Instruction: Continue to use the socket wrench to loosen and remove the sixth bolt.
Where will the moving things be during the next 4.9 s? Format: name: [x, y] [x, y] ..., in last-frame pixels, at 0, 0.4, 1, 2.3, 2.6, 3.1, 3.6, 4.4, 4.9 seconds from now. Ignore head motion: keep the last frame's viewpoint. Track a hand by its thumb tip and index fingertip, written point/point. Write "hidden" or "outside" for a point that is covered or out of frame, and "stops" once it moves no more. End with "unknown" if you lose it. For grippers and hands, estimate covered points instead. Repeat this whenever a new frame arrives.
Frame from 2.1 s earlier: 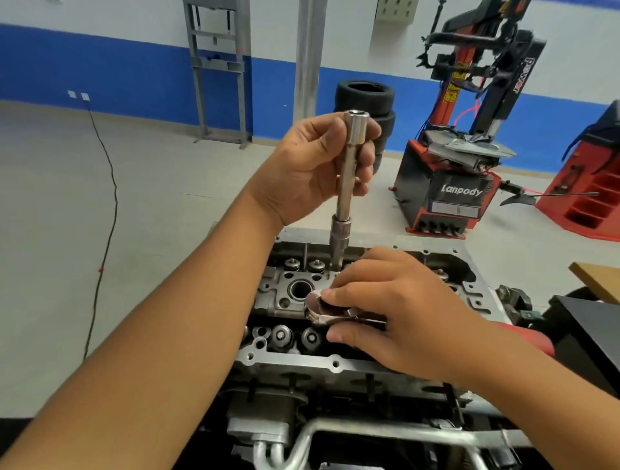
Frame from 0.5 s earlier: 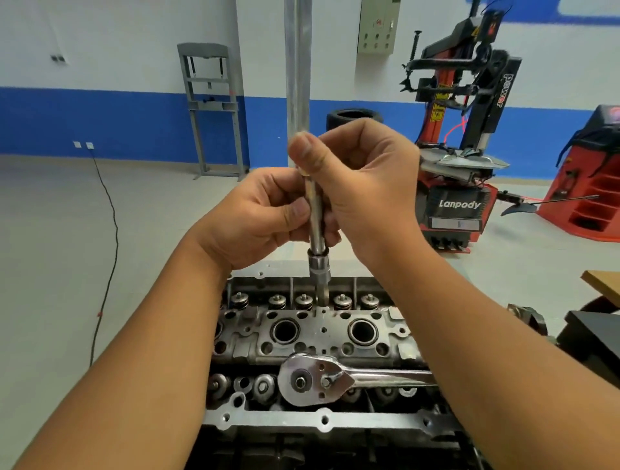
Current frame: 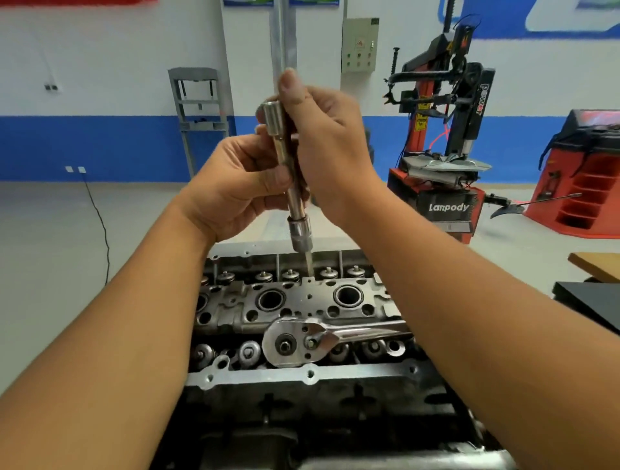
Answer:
left hand: [299, 172]/[309, 159] [298, 165]/[314, 165] [297, 166]/[317, 164] [306, 177]/[316, 164] [305, 178]/[320, 169] [306, 171]/[319, 169] [303, 163]/[316, 168] [299, 165]/[319, 163] [301, 170]/[320, 165]
right hand: [287, 79]/[278, 134] [259, 99]/[280, 114] [276, 92]/[276, 125] [282, 84]/[284, 112] [288, 76]/[268, 106] [286, 77]/[275, 112] [280, 79]/[280, 112] [294, 75]/[275, 107] [293, 72]/[273, 107]

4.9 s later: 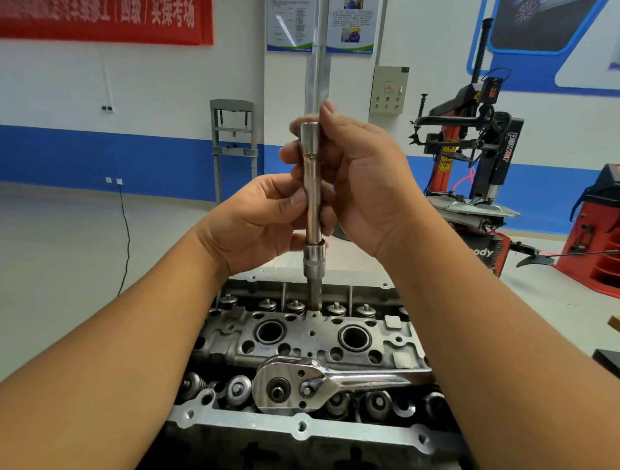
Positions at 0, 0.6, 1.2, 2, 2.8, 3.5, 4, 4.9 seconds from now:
left hand: [316, 200]/[337, 197] [324, 224]/[339, 202] [322, 216]/[339, 201] [329, 222]/[339, 203] [323, 212]/[339, 204] [323, 207]/[337, 200] [323, 203]/[342, 204] [320, 192]/[342, 194]
right hand: [318, 105]/[295, 136] [308, 107]/[307, 144] [316, 100]/[306, 147] [313, 104]/[314, 144] [328, 99]/[299, 140] [317, 100]/[307, 146] [318, 104]/[298, 141] [318, 101]/[304, 135]

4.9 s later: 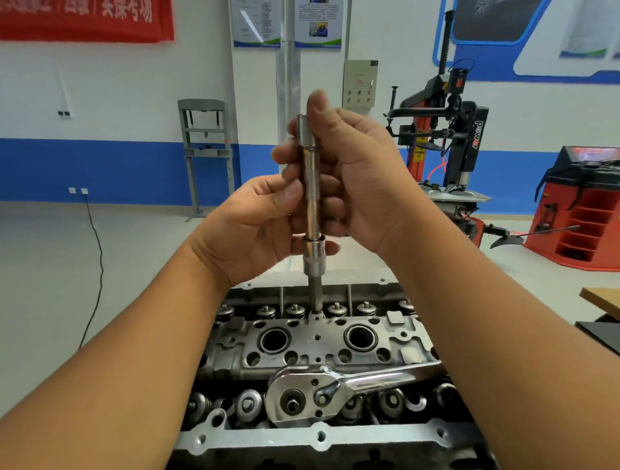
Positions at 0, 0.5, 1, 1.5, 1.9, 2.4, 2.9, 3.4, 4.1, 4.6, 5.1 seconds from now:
left hand: [317, 193]/[338, 193] [312, 192]/[332, 187] [310, 198]/[327, 195] [311, 198]/[332, 205] [302, 203]/[323, 200] [312, 215]/[331, 201] [318, 222]/[335, 203] [319, 212]/[331, 205] [318, 203]/[334, 206] [320, 206]/[331, 205] [321, 207]/[330, 206]
right hand: [308, 99]/[296, 134] [307, 107]/[297, 138] [298, 103]/[284, 138] [301, 101]/[289, 136] [289, 104]/[271, 145] [310, 99]/[280, 143] [313, 98]/[293, 142] [301, 102]/[294, 144] [310, 101]/[291, 142] [303, 101]/[287, 135] [299, 100]/[291, 136]

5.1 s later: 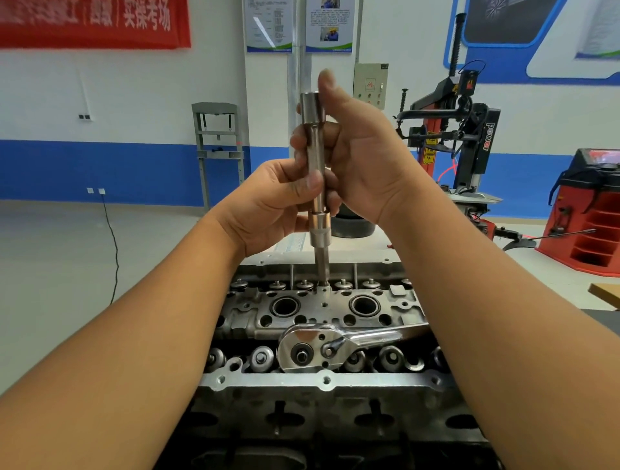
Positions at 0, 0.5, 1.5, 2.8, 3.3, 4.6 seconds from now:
left hand: [331, 180]/[338, 185] [329, 177]/[336, 178] [320, 168]/[336, 172] [321, 172]/[339, 174] stops
right hand: [312, 86]/[304, 120] [311, 91]/[311, 120] [320, 84]/[302, 122] [320, 84]/[298, 118] [327, 82]/[294, 117] [317, 89]/[295, 118]

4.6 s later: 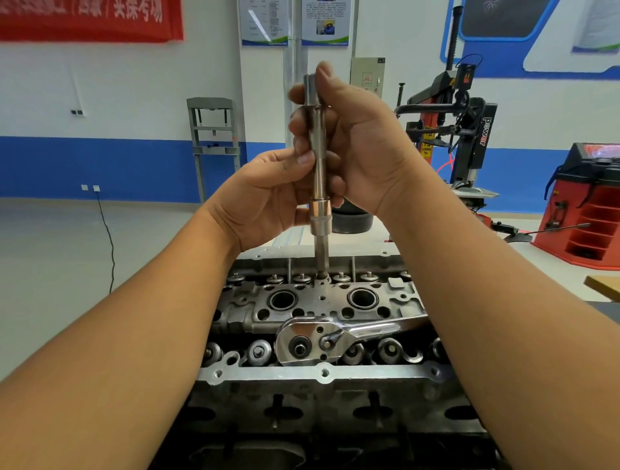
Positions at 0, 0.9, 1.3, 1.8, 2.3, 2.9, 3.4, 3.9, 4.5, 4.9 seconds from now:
left hand: [321, 159]/[338, 168] [326, 161]/[334, 166] [328, 168]/[336, 167] [327, 166]/[333, 168] [326, 169]/[333, 168] [327, 171]/[331, 167] [327, 169]/[335, 170] [327, 174]/[333, 171] [321, 162]/[332, 165] [325, 166]/[334, 169]
right hand: [313, 77]/[291, 107] [305, 82]/[305, 111] [310, 78]/[310, 108] [312, 74]/[305, 108] [320, 70]/[289, 108] [311, 73]/[302, 111] [306, 77]/[306, 110] [312, 71]/[296, 108] [304, 83]/[303, 108] [303, 83]/[302, 110]

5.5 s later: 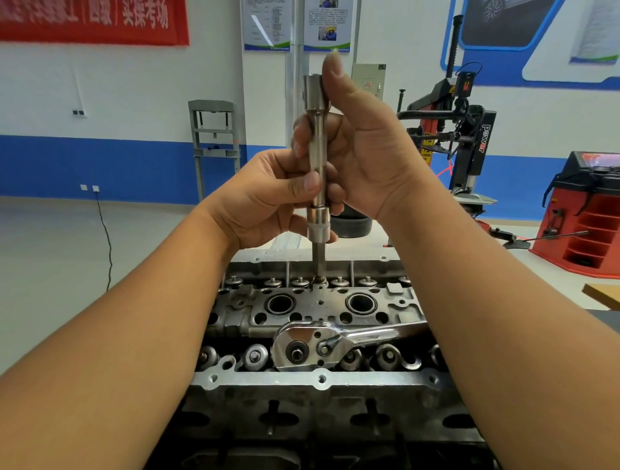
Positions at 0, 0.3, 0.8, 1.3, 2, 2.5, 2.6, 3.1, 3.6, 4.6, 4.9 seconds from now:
left hand: [327, 185]/[338, 180] [329, 206]/[345, 205] [334, 219]/[338, 211] [330, 201]/[341, 204] [333, 211]/[339, 200] [334, 233]/[337, 214] [338, 231]/[335, 211] [336, 213]/[331, 213] [339, 202]/[343, 219] [331, 194]/[347, 208] [334, 203]/[333, 206]
right hand: [320, 71]/[305, 119] [320, 71]/[305, 111] [317, 80]/[303, 103] [328, 70]/[301, 99] [322, 71]/[305, 108] [321, 70]/[305, 106] [311, 80]/[315, 107] [307, 82]/[304, 108] [310, 77]/[298, 113] [316, 71]/[294, 112] [304, 80]/[298, 110]

